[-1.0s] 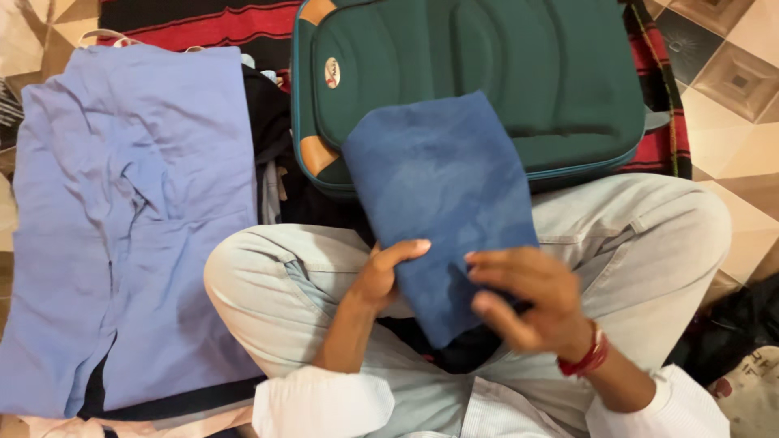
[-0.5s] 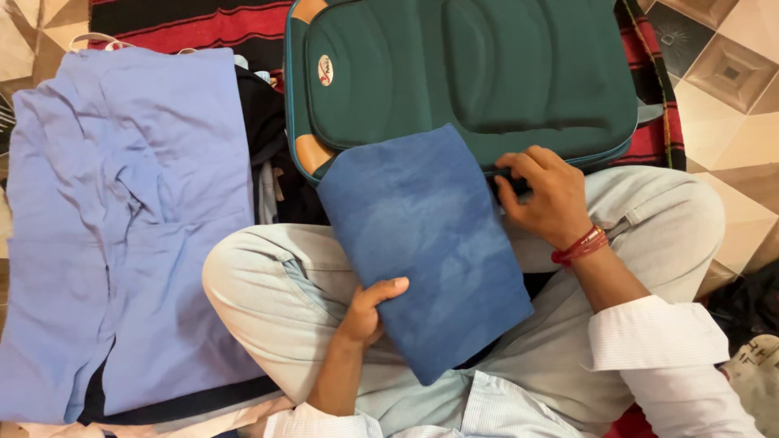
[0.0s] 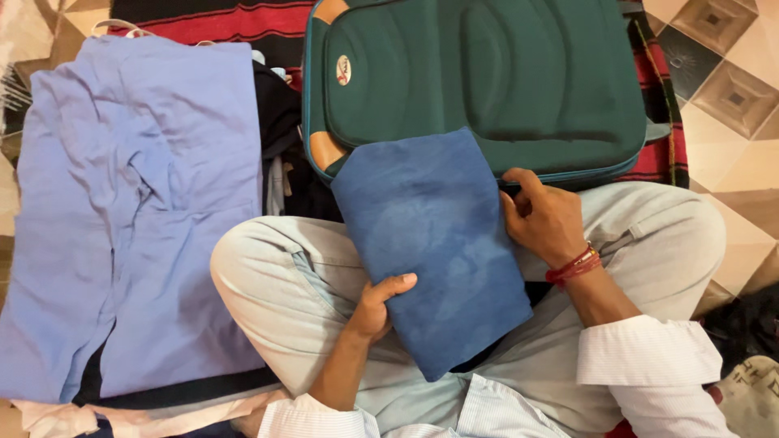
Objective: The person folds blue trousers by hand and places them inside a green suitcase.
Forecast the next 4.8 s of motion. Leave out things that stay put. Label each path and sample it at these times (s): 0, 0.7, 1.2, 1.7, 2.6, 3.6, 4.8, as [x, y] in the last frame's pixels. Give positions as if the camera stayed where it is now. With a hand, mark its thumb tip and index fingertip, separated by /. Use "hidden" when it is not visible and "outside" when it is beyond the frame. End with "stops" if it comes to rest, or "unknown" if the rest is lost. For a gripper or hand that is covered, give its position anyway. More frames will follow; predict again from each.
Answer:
folded blue trousers: [432, 247] [410, 238] [358, 222] [371, 241] [438, 126] [395, 113] [395, 125]
green suitcase: [475, 79] [477, 78] [490, 100] [476, 101] [486, 104] stops
left hand: [406, 277]/[420, 259] [376, 278]/[398, 259] [341, 296]/[355, 260] [343, 294]/[364, 262] [397, 130]/[405, 135] [367, 151]/[340, 106] [369, 174]/[366, 90]
right hand: [500, 195]/[506, 176] [506, 186]/[505, 179] [564, 82]/[571, 70] [503, 19]/outside [480, 108]/[466, 112] [422, 147]/[433, 129] [433, 101]/[438, 85]

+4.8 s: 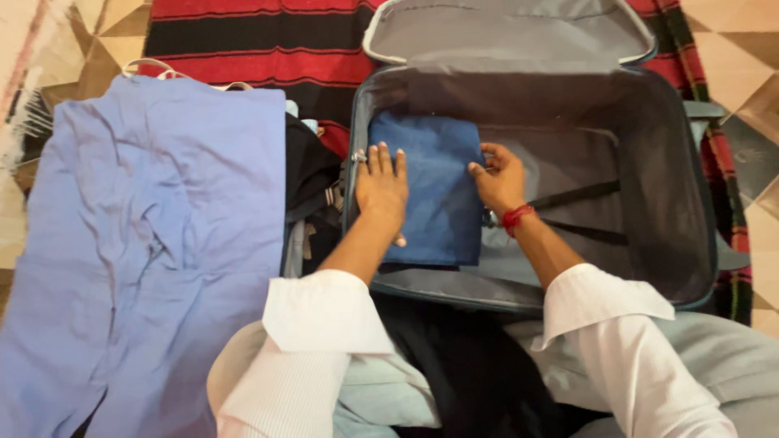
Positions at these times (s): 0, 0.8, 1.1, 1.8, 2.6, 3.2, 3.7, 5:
green suitcase: [533, 176] [533, 176] [533, 176] [533, 176] [528, 185] [515, 182] [532, 183] [539, 193]
left hand: [390, 244]/[398, 149] [388, 245]/[398, 171] [389, 246]/[401, 188] [410, 274]/[401, 188] [427, 274]/[432, 198] unknown
right hand: [471, 164]/[479, 145] [457, 198]/[471, 183] [451, 209]/[488, 179] [462, 202]/[472, 172] [637, 51]/[660, 58] [667, 58]/[688, 35] [735, 108]/[712, 110] [573, 274]/[621, 218]

